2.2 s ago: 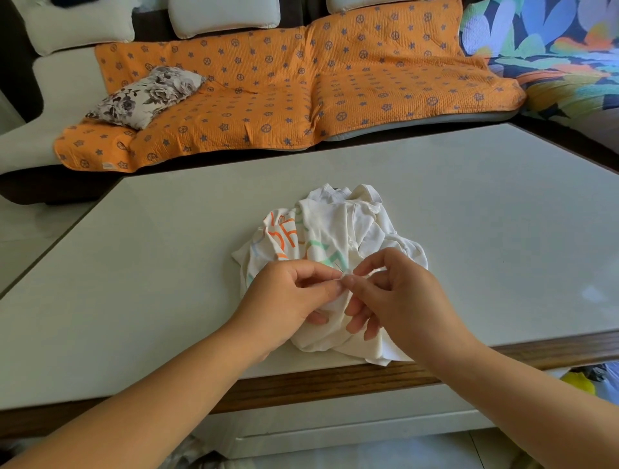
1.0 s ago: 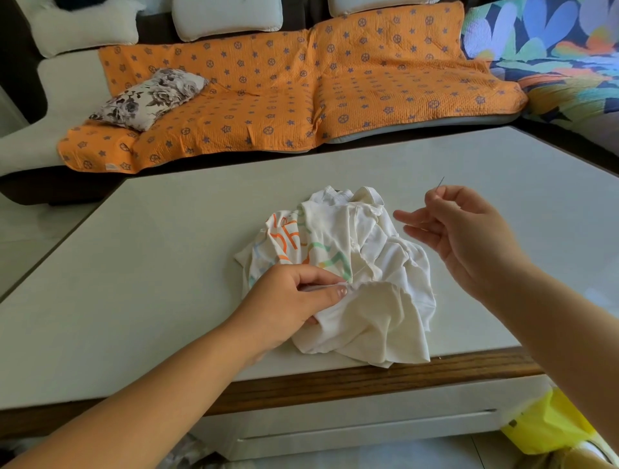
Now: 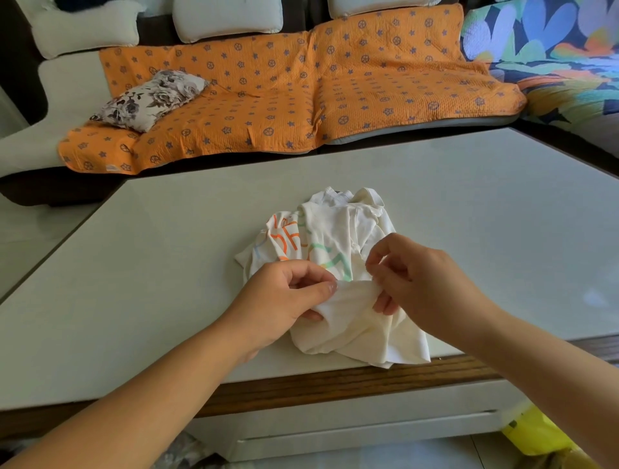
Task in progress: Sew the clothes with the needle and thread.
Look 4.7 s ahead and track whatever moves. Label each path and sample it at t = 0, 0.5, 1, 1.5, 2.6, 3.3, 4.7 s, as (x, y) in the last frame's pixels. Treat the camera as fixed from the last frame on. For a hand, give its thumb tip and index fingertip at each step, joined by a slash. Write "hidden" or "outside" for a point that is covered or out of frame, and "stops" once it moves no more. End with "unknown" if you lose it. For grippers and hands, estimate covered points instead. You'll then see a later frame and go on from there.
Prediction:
sewing needle with thread: (388, 238) (348, 283) (347, 284) (345, 281) hidden (448, 196) (333, 280)
left hand: (333, 286)/(339, 285) (331, 282)/(339, 281) (332, 282)/(341, 281) (344, 287)/(347, 288) (350, 290)/(347, 289) (332, 278)/(338, 277) (327, 275)/(332, 273)
right hand: (375, 266)/(367, 272) (364, 276)/(351, 284) (364, 277)/(351, 286) (354, 282)/(349, 284) (348, 288)/(341, 290) (437, 209)/(430, 207) (358, 293)/(337, 291)

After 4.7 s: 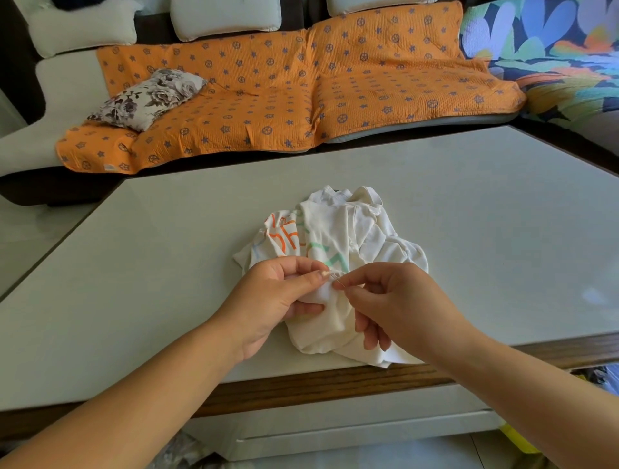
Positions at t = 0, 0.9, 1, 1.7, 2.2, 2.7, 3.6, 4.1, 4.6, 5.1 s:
sewing needle with thread: (331, 279) (336, 269) (335, 270) (425, 191) (448, 180) (413, 214) (341, 282) (343, 281) (341, 282) hidden
left hand: (324, 275)/(329, 273) (338, 288)/(351, 283) (340, 290)/(352, 286) (338, 286)/(346, 282) (332, 285)/(338, 283) (335, 282)/(343, 280) (327, 280)/(336, 279) (328, 279)/(337, 279) (333, 283)/(341, 282) (335, 284)/(336, 281)
right hand: (356, 293)/(335, 290) (343, 277)/(339, 278) (344, 277)/(337, 281) (415, 203)/(416, 203) (442, 186)/(438, 191) (370, 254)/(368, 263) (362, 280)/(343, 285) (362, 281)/(345, 287) (352, 284)/(341, 288) (345, 281)/(337, 284)

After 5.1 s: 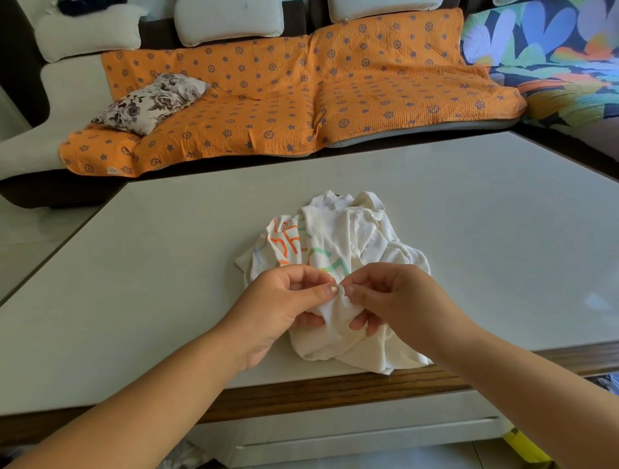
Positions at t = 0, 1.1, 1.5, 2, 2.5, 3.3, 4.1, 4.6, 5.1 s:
sewing needle with thread: hidden (429, 200) (476, 176) (488, 171) (430, 216) (337, 286) (336, 286) (338, 286) (340, 275)
left hand: (337, 291)/(338, 287) (336, 291)/(340, 283) (334, 295)/(338, 275) (326, 291)/(331, 274) (335, 296)/(339, 277) (329, 281)/(334, 279) (329, 282)/(339, 281) (331, 283)/(338, 281) (339, 284)/(348, 275)
right hand: (347, 287)/(339, 290) (413, 213)/(410, 213) (460, 187)/(457, 189) (471, 185)/(466, 187) (365, 279)/(362, 285) (355, 290)/(338, 293) (354, 296)/(335, 292) (351, 294)/(338, 295) (348, 281)/(347, 286)

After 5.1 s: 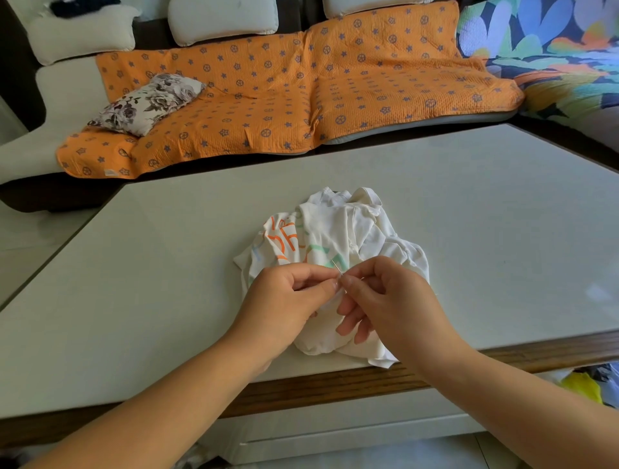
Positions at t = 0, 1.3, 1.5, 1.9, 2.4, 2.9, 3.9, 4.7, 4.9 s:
sewing needle with thread: (338, 271) hidden hidden hidden (342, 282) (342, 285) hidden (418, 200) (445, 186)
left hand: (337, 280)/(345, 271) (337, 290)/(340, 286) (337, 290)/(340, 287) (336, 288)/(342, 285) (331, 282)/(337, 281) (333, 283)/(338, 283) (342, 286)/(344, 287) (333, 284)/(335, 284) (330, 284)/(330, 284)
right hand: (346, 277)/(344, 282) (431, 190)/(423, 194) (411, 207)/(402, 210) (362, 271)/(343, 278) (360, 277)/(344, 284) (358, 279)/(342, 289) (344, 278)/(336, 285) (412, 212)/(406, 211) (439, 198)/(430, 199)

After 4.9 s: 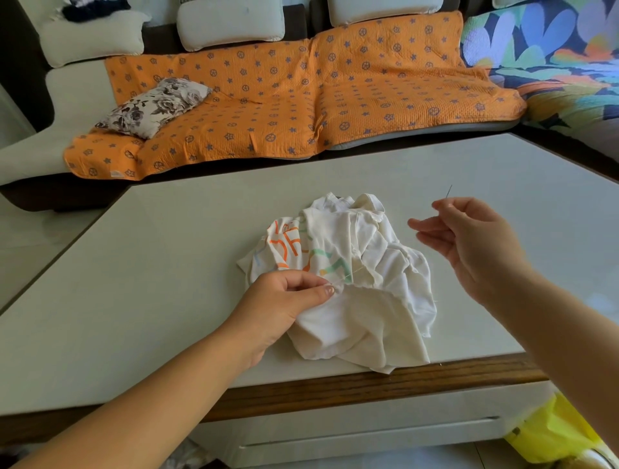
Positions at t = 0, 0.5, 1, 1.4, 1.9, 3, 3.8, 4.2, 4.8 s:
left hand: (333, 288)/(333, 288) (326, 285)/(331, 287) (320, 279)/(328, 279) (329, 290)/(332, 287) (331, 285)/(332, 282) (338, 289)/(349, 284) (338, 292)/(343, 290) (336, 297)/(341, 297) (326, 285)/(329, 284)
right hand: (442, 206)/(433, 206) (406, 223)/(400, 231) (362, 280)/(356, 290) (364, 278)/(361, 288) (351, 296)/(337, 297) (345, 284)/(342, 281) (429, 206)/(423, 206) (448, 197)/(445, 202) (373, 296)/(376, 302)

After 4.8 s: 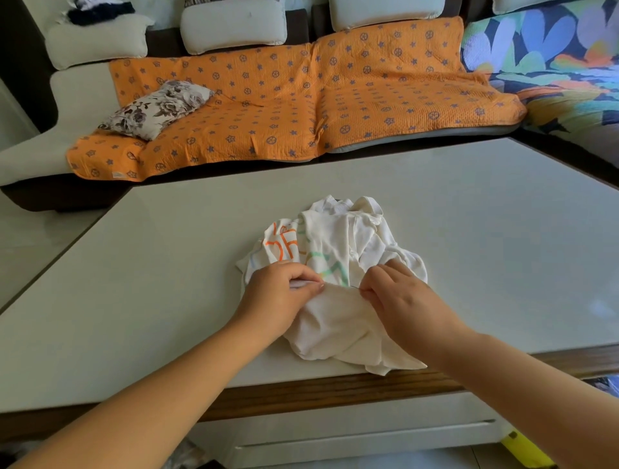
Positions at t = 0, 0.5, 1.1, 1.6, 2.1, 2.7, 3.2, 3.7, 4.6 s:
left hand: (323, 287)/(326, 286) (316, 281)/(318, 272) (305, 262)/(314, 265) (307, 275)/(316, 282) (308, 284)/(312, 289) (314, 276)/(295, 270) (328, 295)/(301, 271) (324, 286)/(309, 269) (327, 282)/(316, 269)
right hand: (370, 298)/(372, 305) (372, 263)/(370, 268) (363, 309)/(361, 316) (325, 282)/(315, 285) (337, 262)/(334, 263) (372, 268)/(369, 266) (371, 270)/(368, 266) (409, 261)/(406, 258) (475, 256)/(466, 248)

